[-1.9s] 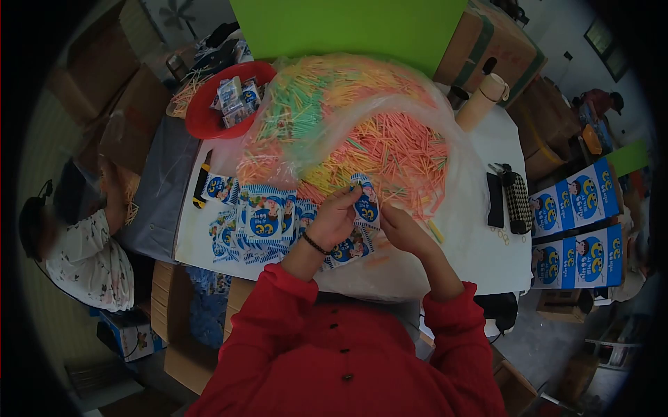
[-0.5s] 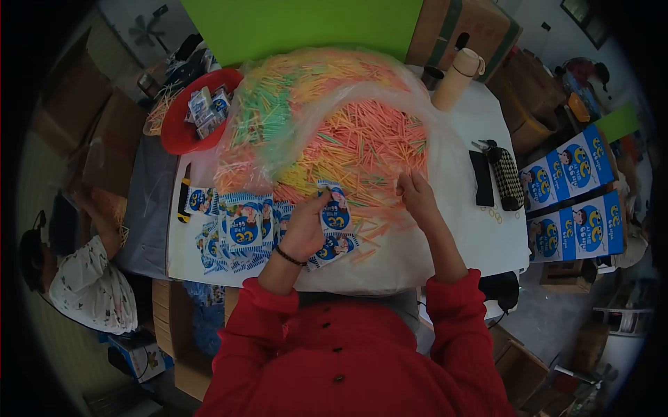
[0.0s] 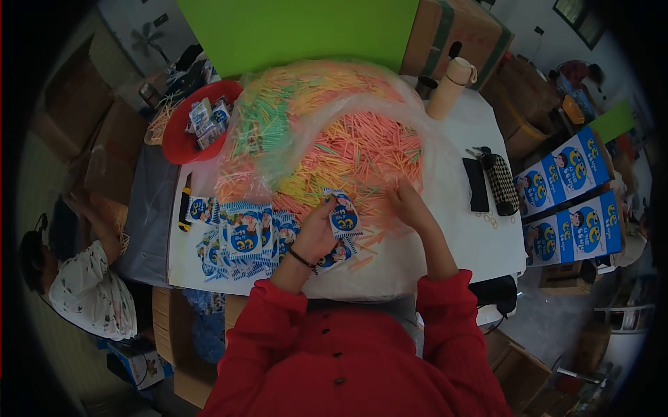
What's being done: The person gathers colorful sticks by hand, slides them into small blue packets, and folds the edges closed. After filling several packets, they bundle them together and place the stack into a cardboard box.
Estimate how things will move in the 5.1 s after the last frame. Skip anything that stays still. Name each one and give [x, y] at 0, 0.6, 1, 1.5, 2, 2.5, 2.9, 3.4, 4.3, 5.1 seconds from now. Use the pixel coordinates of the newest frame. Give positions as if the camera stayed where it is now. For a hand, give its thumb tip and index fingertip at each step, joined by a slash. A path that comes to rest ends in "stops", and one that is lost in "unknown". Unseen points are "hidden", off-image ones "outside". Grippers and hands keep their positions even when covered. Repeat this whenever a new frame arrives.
small blue packet: [342, 214] [336, 207] [339, 219] [340, 225] [349, 224] [344, 233] [337, 234] [327, 236] [240, 229] [240, 229]
bunch of colorful sticks: [395, 189] [384, 181] [376, 194] [397, 182] [373, 209] [348, 224] hidden hidden hidden hidden
left hand: [332, 196]/[347, 195] [324, 195]/[336, 192] [329, 208]/[339, 207] [331, 214]/[341, 213] [342, 230]/[347, 220] [338, 236]/[348, 221] [339, 247]/[344, 220] [327, 250]/[317, 212] [234, 215]/[220, 193] [314, 247]/[306, 234]
right hand: [387, 190]/[397, 189] [371, 192]/[372, 180] [378, 197]/[373, 186] [400, 182]/[398, 175] [378, 203]/[369, 202] [340, 242]/[332, 212] [343, 231]/[340, 222] [338, 237]/[339, 230] [425, 197]/[426, 195] [375, 144]/[378, 131]

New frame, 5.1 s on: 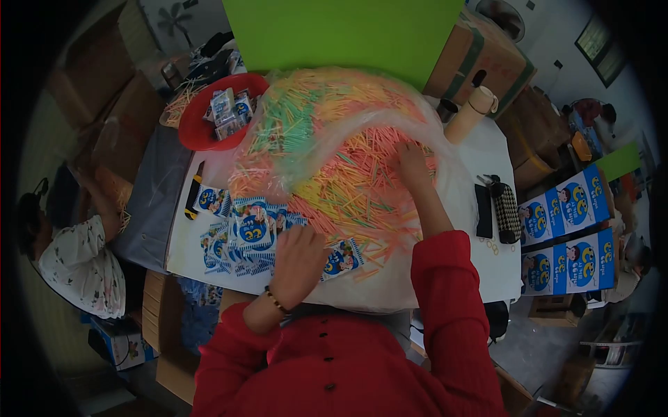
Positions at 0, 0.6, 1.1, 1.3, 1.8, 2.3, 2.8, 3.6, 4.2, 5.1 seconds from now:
small blue packet: [340, 260] [342, 256] [344, 248] [343, 219] [349, 226] [345, 240] [352, 240] [353, 254] [334, 244] [246, 224]
bunch of colorful sticks: hidden [421, 161] [418, 180] [415, 189] [411, 200] [402, 214] [391, 235] [367, 245] hidden hidden
left hand: [326, 253]/[320, 240] [342, 245]/[342, 237] [344, 234]/[343, 228] [342, 213]/[341, 210] [344, 223]/[355, 222] [340, 230]/[350, 226] [342, 238]/[351, 235] [350, 262]/[357, 248] [342, 268]/[340, 241] [335, 247]/[330, 229]
right hand: [393, 160]/[397, 148] [407, 165]/[408, 158] [419, 174]/[412, 173] [419, 179]/[415, 176] [414, 203]/[408, 197] [396, 217]/[392, 215] [390, 233]/[384, 232] [357, 254]/[352, 249] [435, 206]/[427, 206] [428, 170]/[426, 164]

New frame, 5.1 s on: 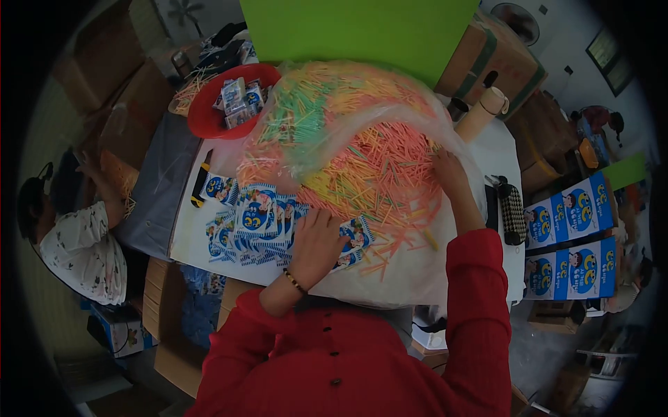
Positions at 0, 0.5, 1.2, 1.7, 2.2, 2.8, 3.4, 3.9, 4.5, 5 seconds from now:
small blue packet: [353, 239] [360, 240] [358, 221] [356, 216] [357, 217] [358, 222] [363, 229] [365, 222] [320, 224] [277, 219]
bunch of colorful sticks: hidden [415, 192] [431, 187] [422, 188] [410, 192] [399, 202] [386, 210] [376, 211] hidden hidden
left hand: [343, 239]/[339, 220] [351, 230]/[352, 221] [351, 217]/[360, 216] [339, 212]/[340, 187] [350, 210]/[358, 214] [358, 220]/[364, 221] [362, 238]/[369, 231] [360, 231]/[371, 222] [316, 219]/[313, 196] [276, 201]/[268, 178]
right hand: [437, 168]/[435, 161] [415, 193]/[411, 190] [424, 191]/[423, 187] [417, 190]/[422, 189] [405, 192]/[404, 184] [401, 203]/[399, 198] [385, 209]/[374, 214] [377, 228]/[375, 210] [385, 225]/[385, 214] [436, 171]/[434, 165]

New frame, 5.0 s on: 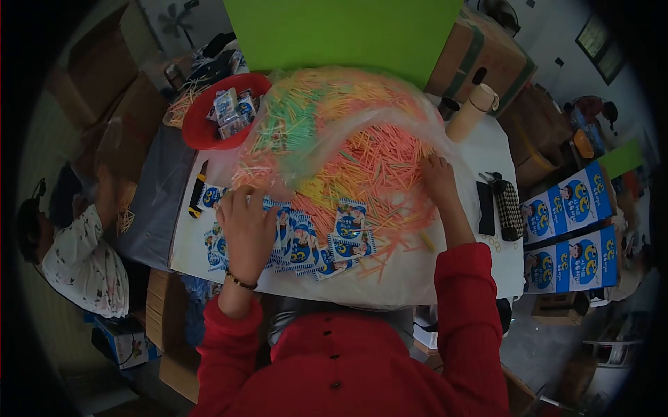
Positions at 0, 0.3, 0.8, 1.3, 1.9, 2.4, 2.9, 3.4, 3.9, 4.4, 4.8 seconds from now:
small blue packet: [272, 226] [253, 225] [253, 225] [253, 225] [253, 225] [253, 225] [253, 225] hidden hidden hidden hidden
small blue packet: [350, 220] [350, 220] [356, 213] [345, 219] [353, 233] [352, 234] [330, 237] [284, 226] [251, 218] stops
small blue packet: hidden hidden hidden hidden hidden hidden hidden [354, 242] [354, 242] [355, 239] [349, 215]
bunch of colorful sticks: hidden hidden [409, 189] [409, 192] [392, 203] [359, 229] hidden hidden hidden hidden hidden
bunch of colorful sticks: hidden hidden hidden hidden hidden hidden hidden hidden hidden [408, 191] [422, 192]
left hand: [270, 209]/[260, 187] [349, 224]/[338, 214] [354, 213]/[351, 209] [343, 212]/[350, 209] [352, 233]/[357, 232] [351, 238]/[359, 223] [323, 234]/[319, 206] [254, 202]/[245, 179] [347, 240]/[344, 229] [349, 239]/[347, 231] [347, 219]/[349, 209]
right hand: [428, 171]/[426, 165] [426, 171]/[425, 165] [403, 194]/[404, 182] [404, 192]/[408, 180] [396, 201]/[390, 200] [354, 238]/[350, 215] [367, 234]/[370, 224] [430, 167]/[432, 168] [427, 145]/[430, 148] [403, 193]/[400, 186] [423, 189]/[417, 184]

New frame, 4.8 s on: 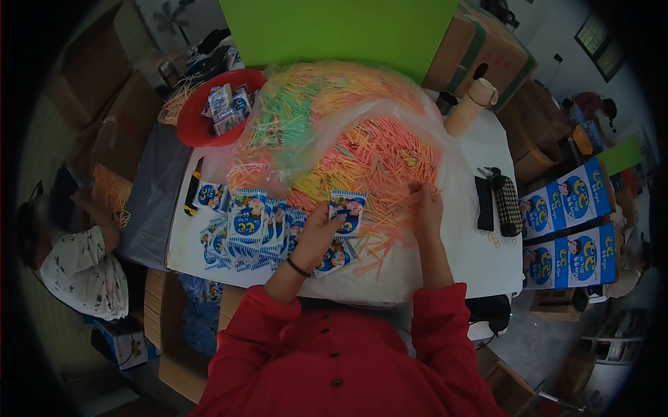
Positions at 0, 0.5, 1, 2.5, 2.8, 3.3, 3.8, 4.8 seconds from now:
small blue packet: [347, 214] [351, 226] [349, 209] [352, 226] [302, 222] [247, 221] stops
small blue packet: hidden hidden [347, 243] [347, 243] [347, 243] [347, 243] [362, 241] [342, 231]
bunch of colorful sticks: [421, 188] [409, 200] [400, 206] hidden hidden hidden hidden hidden
left hand: [345, 216]/[347, 207] [345, 220]/[354, 217] [365, 221]/[340, 200] [343, 237]/[352, 219] [300, 227]/[287, 195] [326, 232]/[316, 211] [364, 233]/[350, 227] [342, 222]/[345, 214]
right hand: [421, 185]/[416, 180] [408, 202]/[403, 202] [398, 206]/[391, 205] [364, 234]/[366, 211] [373, 222]/[373, 210] [407, 206]/[407, 191] [396, 209]/[399, 205] [383, 215]/[388, 209]

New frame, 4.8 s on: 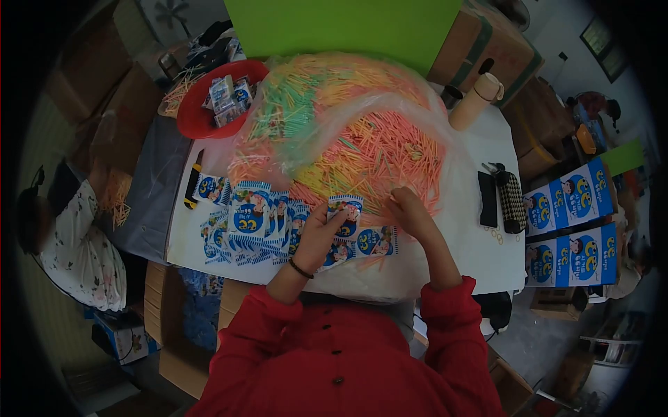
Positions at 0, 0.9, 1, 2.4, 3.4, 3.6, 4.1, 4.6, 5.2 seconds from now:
small blue packet: [344, 217] [351, 223] [352, 222] hidden [243, 210] stops
small blue packet: [375, 242] [375, 242] [375, 242] [375, 242] [377, 239] [372, 217] [357, 224] [357, 215] [343, 219]
bunch of colorful sticks: [395, 194] [423, 176] [412, 189] hidden hidden hidden hidden hidden hidden
bunch of colorful sticks: hidden hidden hidden hidden [416, 186] [419, 184] [420, 185] [383, 197] hidden
left hand: [345, 211]/[348, 204] [350, 223]/[356, 220] [350, 226]/[356, 219] [253, 201]/[237, 176] [371, 229]/[372, 224] [368, 217]/[370, 215] [352, 219]/[360, 221] [356, 225]/[361, 219] [339, 228]/[345, 212]
right hand: [387, 207]/[393, 202] [426, 178]/[419, 173] [424, 179]/[414, 174] [427, 165]/[431, 159] [405, 182]/[401, 179] [418, 174]/[411, 171] [420, 185]/[411, 181] [389, 191]/[378, 194] [389, 212]/[387, 175]

